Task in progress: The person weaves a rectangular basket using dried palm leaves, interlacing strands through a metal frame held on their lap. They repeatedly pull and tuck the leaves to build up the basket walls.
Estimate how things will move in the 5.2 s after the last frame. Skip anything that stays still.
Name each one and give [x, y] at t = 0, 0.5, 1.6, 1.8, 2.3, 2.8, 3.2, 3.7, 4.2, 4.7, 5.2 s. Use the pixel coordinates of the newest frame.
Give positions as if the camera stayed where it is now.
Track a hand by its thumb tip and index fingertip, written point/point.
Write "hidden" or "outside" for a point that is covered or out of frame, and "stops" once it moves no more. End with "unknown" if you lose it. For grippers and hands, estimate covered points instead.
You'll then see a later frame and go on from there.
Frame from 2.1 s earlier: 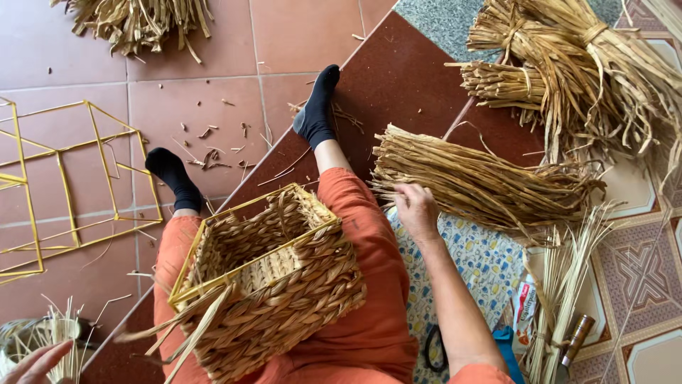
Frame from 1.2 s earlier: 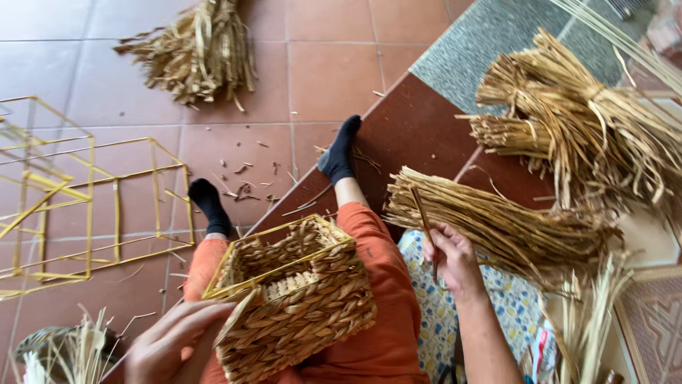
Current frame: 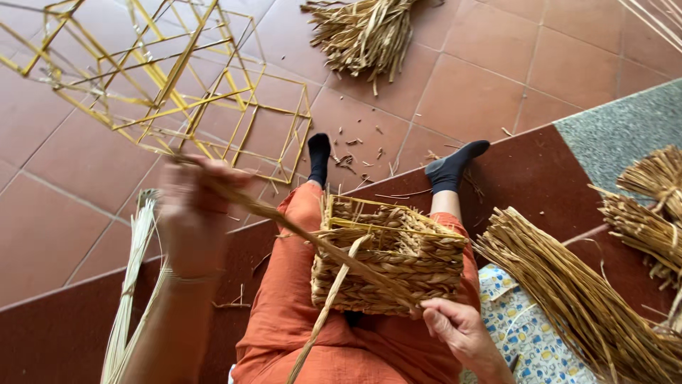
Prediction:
woven rectangular basket on yellow metal frame: [388, 259] [369, 256] [353, 244] [356, 245] [358, 241] [352, 244] [351, 239] [358, 246] [339, 237] stops
dried palm leaf strand: [304, 235] hidden [319, 250] [323, 245] [316, 234] [309, 223] [226, 245] [276, 240] [303, 274] [237, 241] [246, 207]
right hand: [427, 313]/[415, 306] [353, 269]/[356, 247] [342, 260]/[333, 248] [344, 243]/[343, 230] [348, 235]/[348, 224] [334, 243]/[331, 231] [332, 226]/[337, 227] [340, 230]/[350, 220] [319, 229]/[317, 222] [319, 249]/[311, 229] [322, 249]/[323, 239]

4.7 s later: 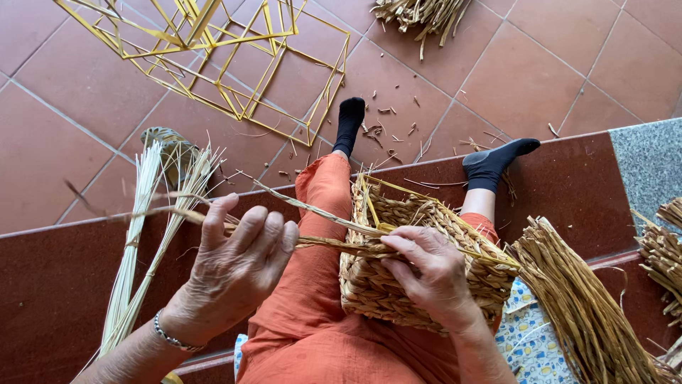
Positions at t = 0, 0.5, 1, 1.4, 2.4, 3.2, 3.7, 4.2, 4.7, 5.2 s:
dried palm leaf strand: [309, 242] [321, 203] [365, 295] [362, 296] [359, 289] [326, 199] [304, 206] [306, 204] [322, 208] [308, 213]
left hand: [279, 244]/[288, 219] [272, 160]/[275, 143] [380, 268]/[393, 248] [379, 278]/[386, 253] [372, 233]/[381, 240] [279, 178]/[283, 177] [227, 172]/[231, 170] [238, 190]/[253, 193] [367, 253]/[359, 235] [361, 231]/[368, 220]
right hand: [391, 258]/[389, 237] [394, 259]/[400, 251] [399, 271]/[398, 263] [392, 270]/[393, 263] [377, 266]/[387, 261] [395, 258]/[416, 248] [410, 242]/[425, 218] [393, 236]/[416, 205] [372, 241]/[379, 204] [388, 235]/[381, 215]

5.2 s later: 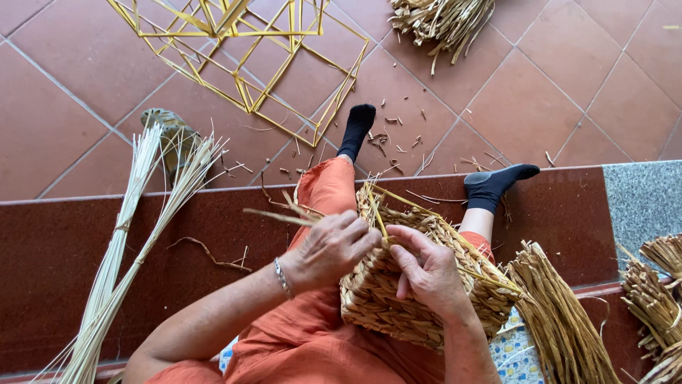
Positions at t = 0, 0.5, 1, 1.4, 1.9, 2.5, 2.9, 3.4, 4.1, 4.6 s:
woven rectangular basket on yellow metal frame: [426, 269] [428, 268] [428, 270] [430, 273] [413, 234] [393, 247] [400, 247] stops
dried palm leaf strand: [314, 221] [318, 217] [367, 237] [371, 224] [455, 225] hidden hidden hidden hidden hidden
left hand: [367, 244]/[375, 234] [372, 238]/[371, 232] [368, 240]/[366, 236] [364, 216]/[365, 201] [323, 173]/[317, 154] [340, 235]/[321, 207] [405, 280]/[413, 273] [469, 250]/[473, 240] [453, 278]/[482, 243] [442, 266]/[447, 259]
right hand: [393, 252]/[387, 230] [392, 253]/[391, 231] [403, 240]/[393, 229] [391, 238]/[395, 228] [523, 269]/[536, 266] [482, 271]/[480, 259] [479, 271]/[484, 262] [479, 270]/[482, 266] stops

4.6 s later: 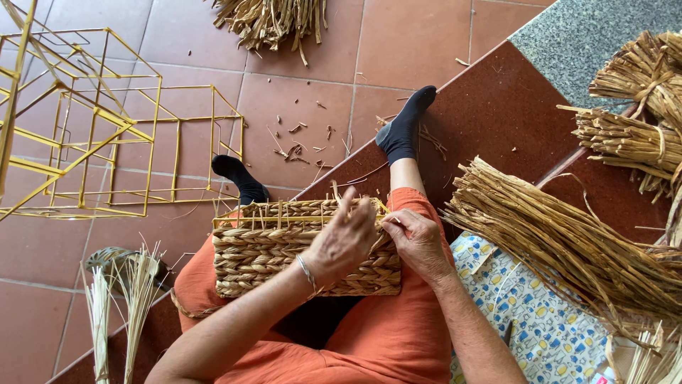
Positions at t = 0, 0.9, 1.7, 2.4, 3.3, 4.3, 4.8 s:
dried palm leaf strand: hidden [516, 257] [378, 274] [145, 316] [301, 229] stops
left hand: [359, 239]/[360, 230] [249, 243]/[234, 247] [341, 256]/[352, 253] [82, 258]/[78, 250] [371, 247]/[368, 235] [357, 222]/[359, 200] [365, 245]/[363, 244]
right hand: [385, 225]/[386, 219] [463, 230]/[466, 230] [378, 286]/[383, 274] [388, 228]/[390, 214] [385, 217]/[390, 210] [383, 222]/[379, 214] [374, 222]/[372, 211]

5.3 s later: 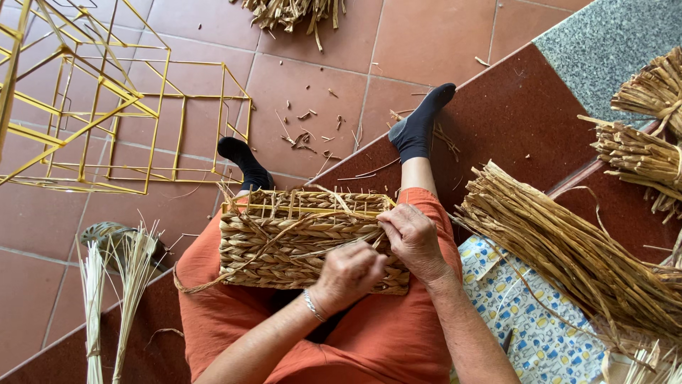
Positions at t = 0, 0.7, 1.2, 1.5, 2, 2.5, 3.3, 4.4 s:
left hand: [379, 253]/[372, 255] [341, 221]/[349, 217] [285, 239]/[289, 237] [324, 262]/[315, 233] [327, 229]/[336, 221] [364, 214]/[360, 220] [328, 229]/[338, 220] [324, 242]/[328, 234]
right hand: [381, 221]/[381, 216] [383, 221]/[385, 216] [383, 214]/[388, 212] [376, 217]/[373, 210] [373, 225]/[371, 217] [382, 219]/[378, 208] [370, 216]/[373, 216] [363, 233]/[355, 217]

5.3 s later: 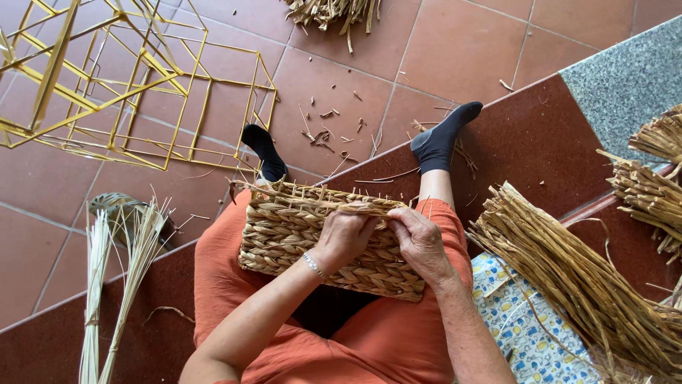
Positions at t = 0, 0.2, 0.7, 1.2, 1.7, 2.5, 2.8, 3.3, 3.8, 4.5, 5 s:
dried palm leaf strand: hidden hidden hidden hidden hidden hidden hidden hidden [535, 310] [500, 307] [460, 299]
left hand: [374, 221]/[375, 218] [369, 245]/[376, 235] [320, 242]/[327, 233] [278, 247]/[293, 217] [336, 235]/[343, 223] [357, 235]/[358, 230] [339, 222]/[350, 205] [321, 226]/[318, 222] [284, 219]/[272, 213] [386, 256]/[390, 238] [368, 252]/[369, 227]
right hand: [390, 220]/[388, 214] [380, 220]/[380, 215] [380, 216]/[383, 220] [378, 216]/[377, 205] [370, 234]/[365, 220] [371, 217]/[370, 208] [367, 223]/[367, 217] [369, 217]/[372, 212] [488, 261]/[497, 254] [439, 274]/[442, 269] [400, 266]/[398, 257]

